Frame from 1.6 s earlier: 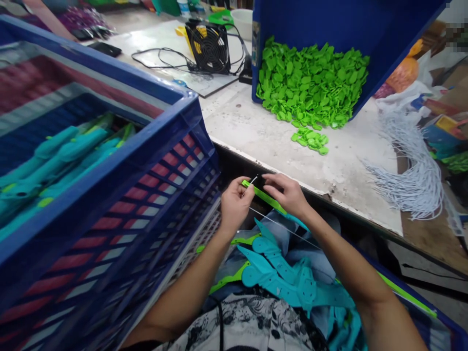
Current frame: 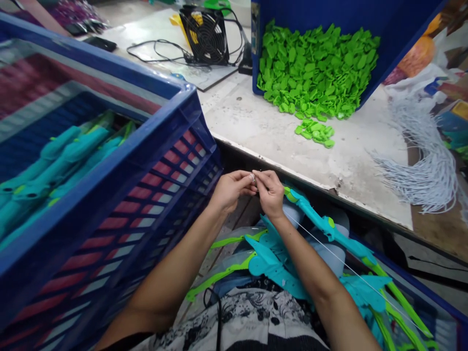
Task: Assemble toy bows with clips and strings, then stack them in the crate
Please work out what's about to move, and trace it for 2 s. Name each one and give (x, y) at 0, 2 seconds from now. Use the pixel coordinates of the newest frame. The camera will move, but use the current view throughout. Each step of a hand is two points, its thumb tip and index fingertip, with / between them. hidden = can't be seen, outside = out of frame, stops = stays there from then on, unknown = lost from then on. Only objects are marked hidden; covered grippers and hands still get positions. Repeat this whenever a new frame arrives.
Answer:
teal and green toy bow: (329, 227) (351, 235)
white bow string: (329, 253) (320, 226)
left hand: (258, 177)/(254, 178) (286, 178)/(271, 180)
right hand: (258, 177)/(251, 172) (314, 249)/(313, 239)

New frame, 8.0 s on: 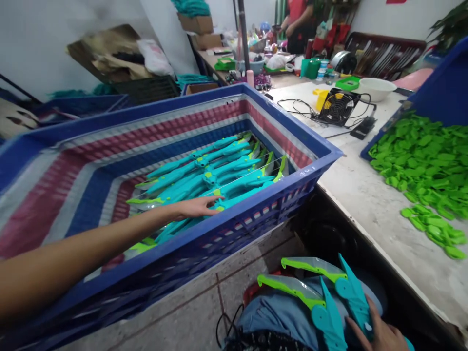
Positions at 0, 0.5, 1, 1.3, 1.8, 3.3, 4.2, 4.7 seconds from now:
teal and green toy bow: (363, 314) (387, 337) (415, 347) (395, 328) (391, 328) (393, 335) (392, 332) (395, 330)
green plastic clip: hidden hidden hidden hidden hidden (400, 343) (398, 337) (400, 326)
green plastic clip: hidden hidden hidden hidden (456, 263) (451, 271) stops
left hand: (223, 213)/(224, 201) (215, 210)/(213, 198) unknown
right hand: (353, 315)/(362, 292) (348, 302)/(359, 282) (381, 312)/(384, 292) (461, 260)/(452, 248) (454, 263)/(457, 258) (389, 330)/(396, 327) (405, 331)/(403, 325) (457, 274)/(446, 271)

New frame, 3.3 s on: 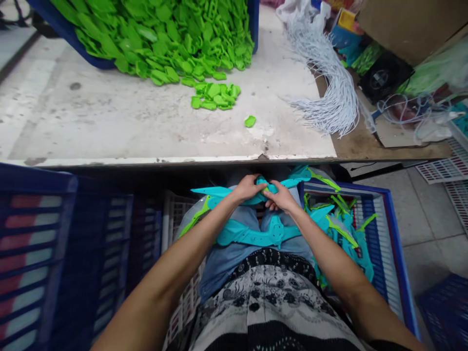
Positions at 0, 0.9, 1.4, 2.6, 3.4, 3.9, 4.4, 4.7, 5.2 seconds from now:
green plastic clip: (272, 188) (265, 190) (264, 182) hidden hidden hidden hidden hidden hidden
green plastic clip: (250, 122) (250, 122) (250, 123) hidden (259, 188) stops
green plastic clip: hidden hidden hidden hidden hidden (235, 93) (284, 231) (281, 232) (278, 231)
left hand: (268, 184)/(265, 182) (266, 181)/(264, 177) (263, 194)/(269, 182) (270, 194)/(263, 189) (256, 200)/(267, 191) (275, 238)/(267, 229) (283, 224)/(272, 225) (284, 223)/(272, 226) (279, 229)/(272, 228)
right hand: (263, 191)/(269, 181) (263, 184)/(265, 180) (250, 122)/(250, 125) (265, 196)/(278, 179) (254, 142)/(250, 141) (235, 94)/(236, 100) (285, 234)/(281, 224) (281, 237)/(276, 223) (278, 234)/(274, 223)

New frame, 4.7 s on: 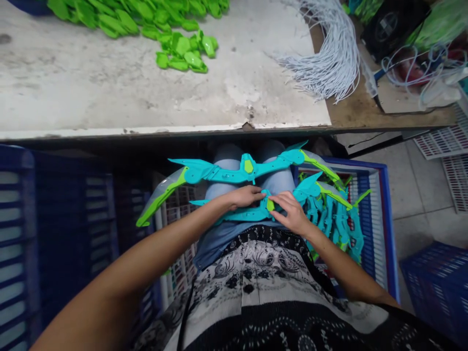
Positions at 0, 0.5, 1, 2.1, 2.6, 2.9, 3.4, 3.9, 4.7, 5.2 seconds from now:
teal and green toy bow: (266, 207) (264, 205) (265, 205) (269, 203) (270, 202) (268, 198) (264, 202) (251, 206) (246, 200) (246, 200)
green plastic clip: hidden hidden hidden (227, 92) (273, 206) (270, 205) (260, 205) (250, 205) (246, 198) (246, 198)
white bow string: hidden hidden hidden hidden hidden hidden hidden hidden (354, 134) (350, 146)
left hand: (273, 197)/(262, 201) (269, 203)/(262, 203) (270, 203)/(262, 202) (264, 213)/(271, 197) (274, 198)/(269, 199) (273, 201)/(262, 201) (266, 211)/(257, 205) (245, 211)/(263, 204) (249, 171)/(249, 161) (321, 212)/(321, 210)
right hand: (270, 210)/(265, 198) (269, 209)/(264, 199) (267, 210)/(262, 189) (227, 88)/(232, 95) (275, 210)/(274, 206) (270, 206)/(274, 201) (262, 216)/(267, 193) (348, 91)/(349, 101) (353, 172)/(350, 171) (351, 208)/(348, 212)

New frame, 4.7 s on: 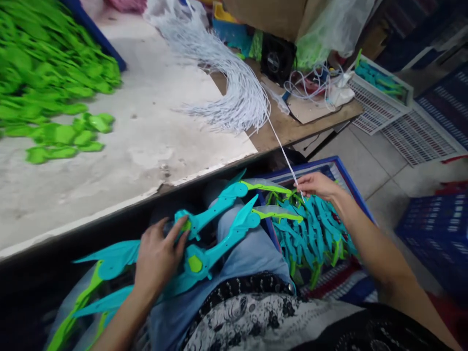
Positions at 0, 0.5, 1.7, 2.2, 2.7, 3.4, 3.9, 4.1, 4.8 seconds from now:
teal and green toy bow: (196, 264) (196, 264) (193, 265) (192, 266) (217, 260) stops
green plastic clip: (186, 225) (191, 223) (191, 223) (191, 223) (191, 223) (191, 221) stops
white bow string: (282, 151) (283, 154) (273, 160) (279, 234) (240, 268) (245, 265) stops
white bow string: (281, 146) (289, 150) (285, 153) (282, 151) (277, 145) (277, 147) (276, 147) (273, 146) (211, 226)
left hand: (188, 230)/(188, 217) (289, 232)/(290, 230) (304, 224)/(299, 223) (262, 255)/(254, 268) (161, 332)/(164, 327) (272, 196)/(273, 200) (289, 199)/(293, 202) (292, 198)/(292, 203) (10, 290)/(11, 314)
right hand: (294, 187)/(295, 185) (312, 218)/(314, 221) (305, 222)/(301, 220) (301, 221)/(300, 221) (307, 211)/(307, 210) (292, 191)/(290, 192) (291, 196)/(288, 197) (290, 198)/(286, 195) (290, 195)/(298, 178)

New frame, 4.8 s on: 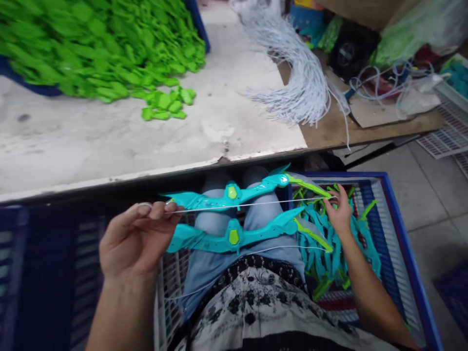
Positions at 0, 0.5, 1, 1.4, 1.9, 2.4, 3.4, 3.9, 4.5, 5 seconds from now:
teal and green toy bow: (233, 196) (227, 195) (234, 196) (240, 194) (236, 196) (235, 195) (228, 203) (214, 205) (188, 195) (224, 204)
white bow string: (252, 204) (221, 220) (214, 233) (208, 227) (196, 222) (197, 224) (198, 229) (189, 251) (159, 243) (194, 232)
left hand: (141, 201)/(139, 217) (142, 227)/(150, 226) (138, 230)/(155, 235) (94, 227)/(110, 224) (66, 211)/(89, 207) (65, 213)/(90, 210) (83, 216)/(84, 210) (97, 224)/(99, 214) (69, 209)/(104, 203) (54, 216)/(77, 212)
right hand: (325, 199)/(337, 184) (220, 218)/(209, 209) (215, 214)/(197, 197) (224, 205)/(212, 194) (223, 205)/(212, 194) (222, 205)/(212, 195) (218, 208)/(210, 197) (75, 221)/(81, 221) (13, 188)/(28, 195) (78, 210)/(75, 214)

